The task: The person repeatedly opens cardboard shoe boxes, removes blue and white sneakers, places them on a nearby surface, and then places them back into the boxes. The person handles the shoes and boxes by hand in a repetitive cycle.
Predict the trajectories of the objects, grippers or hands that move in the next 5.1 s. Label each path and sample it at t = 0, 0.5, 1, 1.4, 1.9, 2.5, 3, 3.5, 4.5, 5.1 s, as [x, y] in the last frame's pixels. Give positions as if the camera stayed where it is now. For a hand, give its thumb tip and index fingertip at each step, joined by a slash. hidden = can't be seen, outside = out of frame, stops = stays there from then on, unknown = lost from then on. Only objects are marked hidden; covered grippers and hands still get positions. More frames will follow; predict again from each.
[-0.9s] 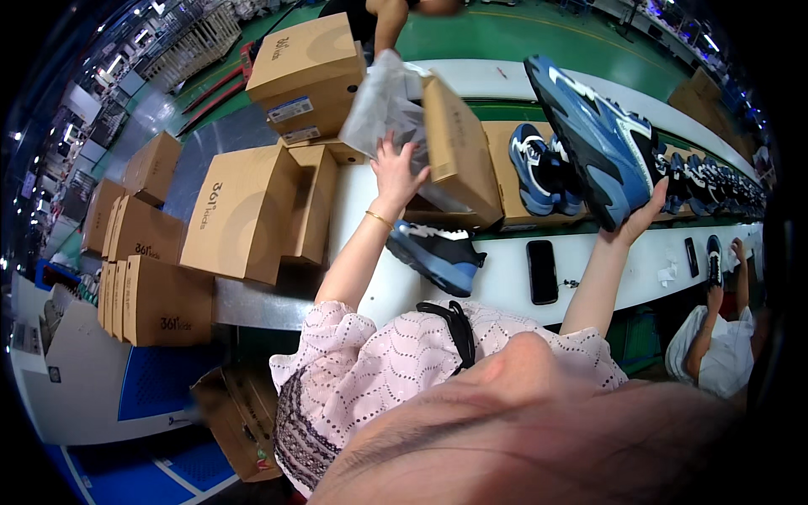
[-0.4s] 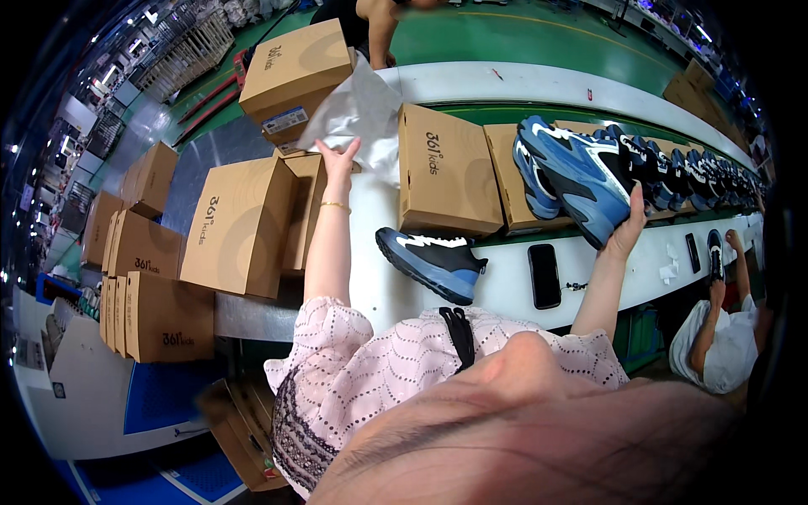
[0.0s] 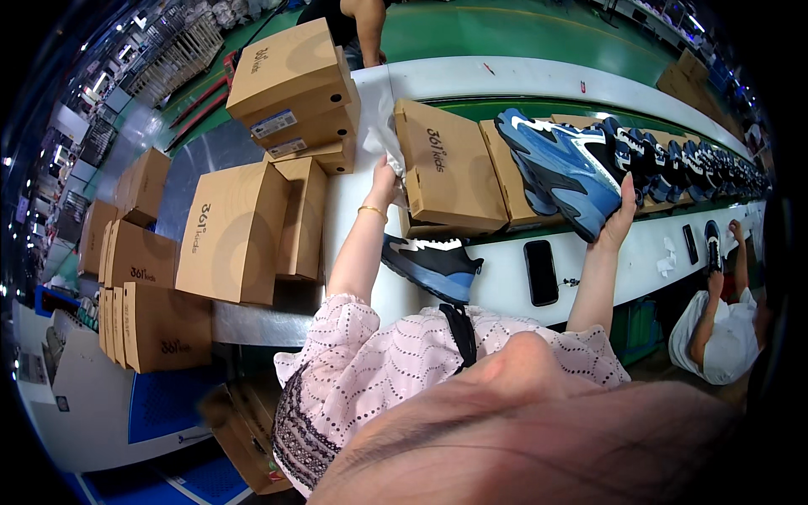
blue, black and white sneaker: [571, 170] [540, 154] [468, 165] stops
blue, black and white sneaker: [432, 266] [432, 266] [432, 266] [425, 265] [451, 257] [510, 173] [520, 172] [520, 172] hidden hidden
brown cardboard shoe box: [448, 168] [456, 168] [480, 181] stops
brown cardboard shoe box: [288, 78] [288, 78] [288, 78] [288, 81] [299, 87] [373, 172] [376, 210] [436, 177] stops
white tissue paper: [381, 133] [401, 184] [402, 203] [402, 203] [402, 203] hidden hidden hidden hidden hidden
left hand: [400, 155]/[403, 152] [428, 176]/[424, 157] [380, 208]/[375, 197] [353, 133]/[338, 114] [345, 120]/[335, 118] [416, 255]/[420, 235] [425, 289]/[425, 279] [383, 250]/[377, 231] [508, 236]/[513, 206] [407, 248]/[401, 242]
right hand: [628, 180]/[611, 165] [575, 155]/[577, 155] [475, 224]/[479, 207] [461, 281]/[474, 255] [480, 273]/[493, 257] [522, 199]/[526, 186] [473, 256]/[472, 250] [483, 280]/[483, 277] [434, 231]/[435, 225] [421, 235]/[415, 232]

